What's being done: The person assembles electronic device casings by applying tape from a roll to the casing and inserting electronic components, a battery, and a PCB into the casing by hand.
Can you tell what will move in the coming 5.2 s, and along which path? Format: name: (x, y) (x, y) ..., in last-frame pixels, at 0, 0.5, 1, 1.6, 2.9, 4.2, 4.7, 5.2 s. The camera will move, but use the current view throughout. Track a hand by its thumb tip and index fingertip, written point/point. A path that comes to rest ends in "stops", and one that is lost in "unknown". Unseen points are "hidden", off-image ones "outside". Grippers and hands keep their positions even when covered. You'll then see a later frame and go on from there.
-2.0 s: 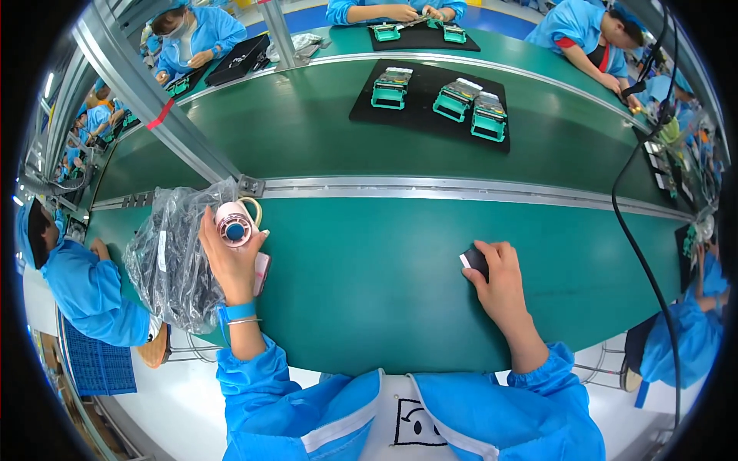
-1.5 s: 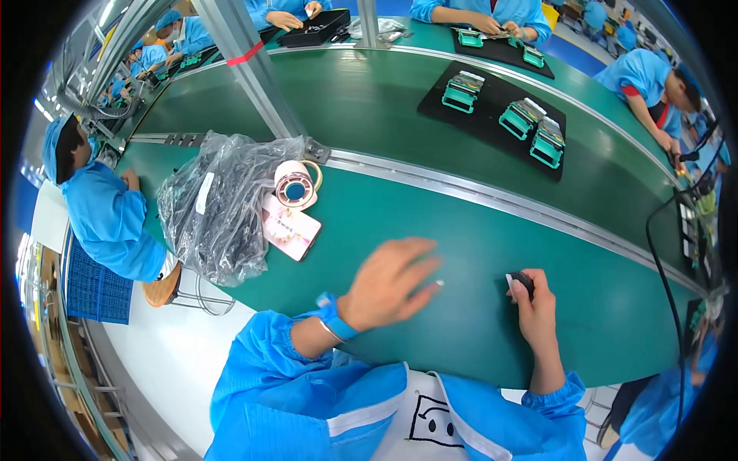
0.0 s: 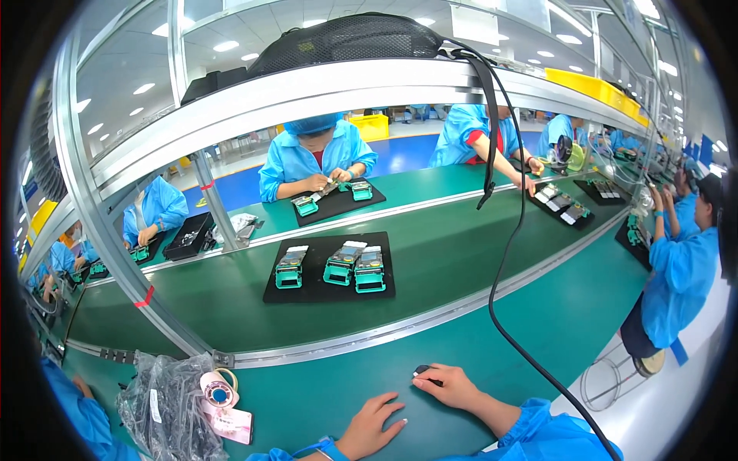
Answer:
small black tool with white edge: (424, 372) (429, 375) (435, 374) (450, 366) (464, 378) (482, 355) (486, 352) (487, 350)
left hand: (404, 424)/(401, 407) (411, 421)/(409, 402) (411, 414)/(412, 411) (436, 412)/(433, 408) (461, 394)/(458, 395) (485, 371)/(481, 374) (491, 366)/(487, 370) (491, 366)/(487, 371)
right hand: (417, 384)/(415, 379) (423, 385)/(421, 381) (430, 386)/(428, 381) (447, 379)/(445, 376) (468, 385)/(462, 382) (487, 370)/(490, 366) (494, 364)/(498, 363) (493, 363)/(496, 361)

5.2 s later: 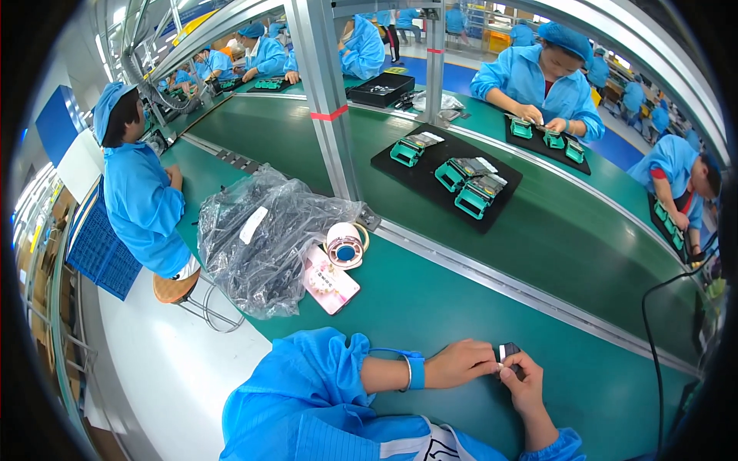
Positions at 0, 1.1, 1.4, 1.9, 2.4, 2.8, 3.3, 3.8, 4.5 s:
small black tool with white edge: (509, 354) (475, 355) (485, 346) (479, 349) (484, 347) (482, 351) (485, 351) (495, 356) (497, 357)
left hand: (494, 368)/(489, 368) (465, 373)/(460, 369) (461, 360)/(454, 360) (465, 361)/(455, 361) (469, 359)/(454, 359) (471, 359)/(452, 359) (476, 362)/(457, 362) unknown
right hand: (499, 369)/(504, 370) (466, 370)/(469, 369) (472, 362)/(473, 361) (469, 365)/(474, 366) (472, 363)/(476, 363) (473, 365)/(474, 365) (476, 365)/(477, 366) (486, 370)/(487, 372) (487, 372)/(490, 372)

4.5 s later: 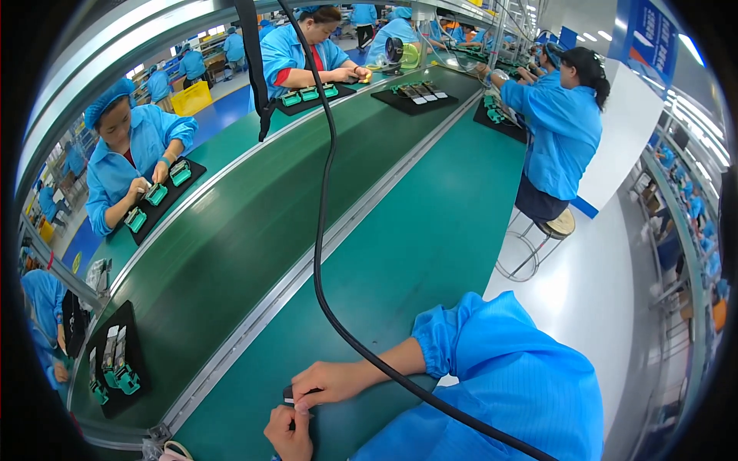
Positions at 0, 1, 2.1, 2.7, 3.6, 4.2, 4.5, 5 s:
small black tool with white edge: (292, 395) (289, 393) (263, 405) (252, 403) stops
left hand: (301, 407)/(303, 413) (302, 413)/(302, 420) (280, 419)/(278, 427) (260, 418)/(263, 424) (261, 420)/(263, 425) (263, 422)/(263, 426) stops
right hand: (305, 410)/(308, 403) (302, 413)/(306, 405) (275, 418)/(275, 410) (262, 419)/(267, 410) (263, 421)/(268, 411) (265, 419)/(269, 411) (267, 422)/(270, 412) (269, 423)/(274, 412)

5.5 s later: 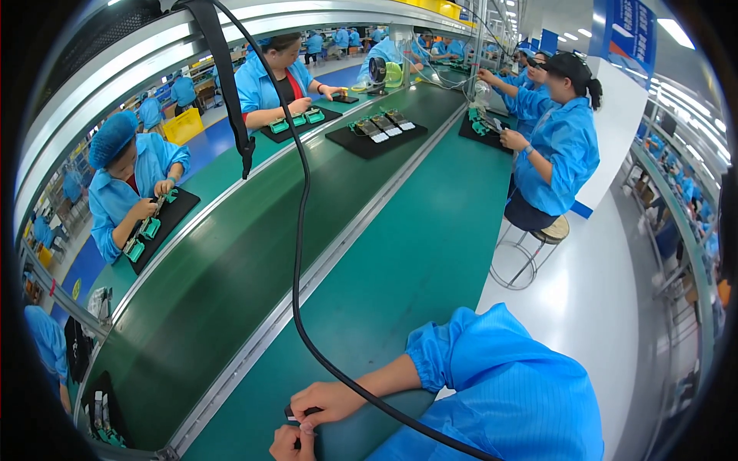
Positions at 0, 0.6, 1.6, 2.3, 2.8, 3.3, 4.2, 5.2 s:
small black tool with white edge: (293, 413) (293, 413) (295, 414) (296, 415) (298, 414) (298, 413) (301, 419) (262, 443)
left hand: (307, 428)/(307, 436) (307, 428)/(307, 435) (310, 431)/(310, 436) (313, 429)/(313, 435) (313, 428)/(313, 434) (315, 428)/(315, 433) (317, 432)/(318, 438) (273, 457)/outside
right hand: (308, 430)/(311, 418) (307, 430)/(309, 419) (311, 431)/(313, 422) (312, 429)/(314, 419) (314, 430)/(315, 418) (316, 429)/(316, 417) (317, 434)/(318, 423) (270, 452)/(273, 446)

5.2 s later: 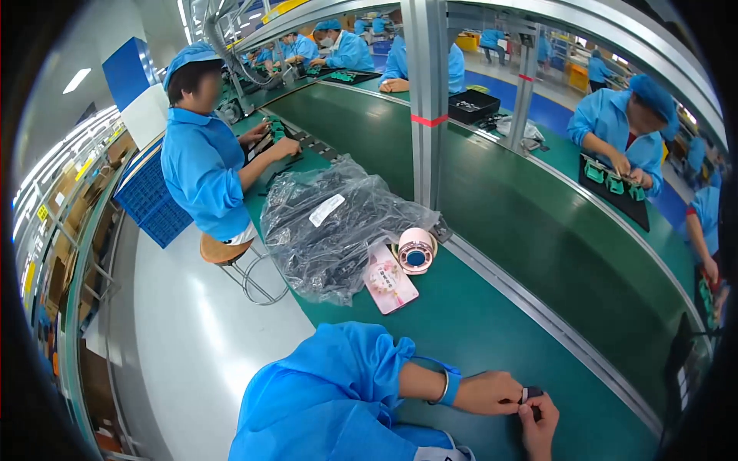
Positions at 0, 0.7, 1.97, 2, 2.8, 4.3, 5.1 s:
small black tool with white edge: (532, 396) (524, 400) (522, 395) (523, 394) (663, 357) (635, 369) (559, 424)
black tray mat: (684, 382) (684, 382) (684, 382) (684, 382) (684, 382) (649, 356) (503, 400)
circuit board with green casing: hidden hidden hidden hidden hidden (657, 349) (518, 384)
circuit board with green casing: hidden hidden hidden hidden hidden (668, 362) (564, 402)
circuit board with green casing: hidden hidden hidden hidden hidden (676, 374) (593, 411)
left hand: (516, 409)/(504, 405) (508, 413)/(498, 407) (505, 408)/(494, 405) (505, 408)/(494, 405) (502, 409)/(494, 407) (507, 401)/(501, 401) (445, 388)/(469, 365)
right hand: (523, 406)/(526, 407) (512, 412)/(517, 410) (508, 410)/(509, 409) (508, 410)/(509, 410) (643, 359)/(655, 357) (622, 373)/(626, 379) (546, 437)/(556, 414)

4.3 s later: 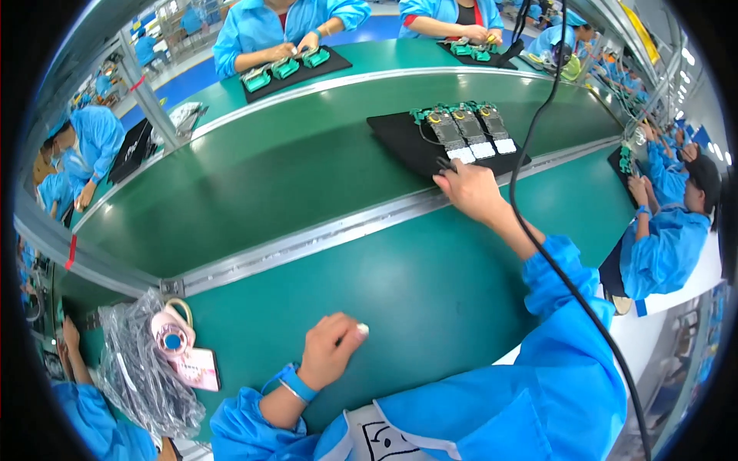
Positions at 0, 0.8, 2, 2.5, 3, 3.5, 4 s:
small black tool with white edge: (445, 166) (429, 287) (394, 350) (391, 352) (401, 342) (362, 308) (374, 356)
black tray mat: (447, 143) (360, 331) (375, 319) stops
circuit board with green casing: (445, 134) (333, 335) (335, 340) (333, 338) (341, 344) (344, 369) (341, 373)
circuit board with green casing: (470, 130) (379, 302) (402, 280) stops
circuit board with green casing: (495, 128) (427, 266) (446, 261) stops
left hand: (361, 330)/(359, 333) (309, 381)/(299, 347) (361, 359)/(352, 365) (362, 360)/(353, 366) (358, 391)/(354, 374) (342, 361)/(341, 326) (340, 363)/(337, 339)
right hand: (436, 183)/(447, 181) (436, 304)/(413, 287) (388, 354)/(387, 336) (385, 354)/(381, 338) (391, 370)/(379, 339) (360, 345)/(354, 329) (380, 362)/(362, 344)

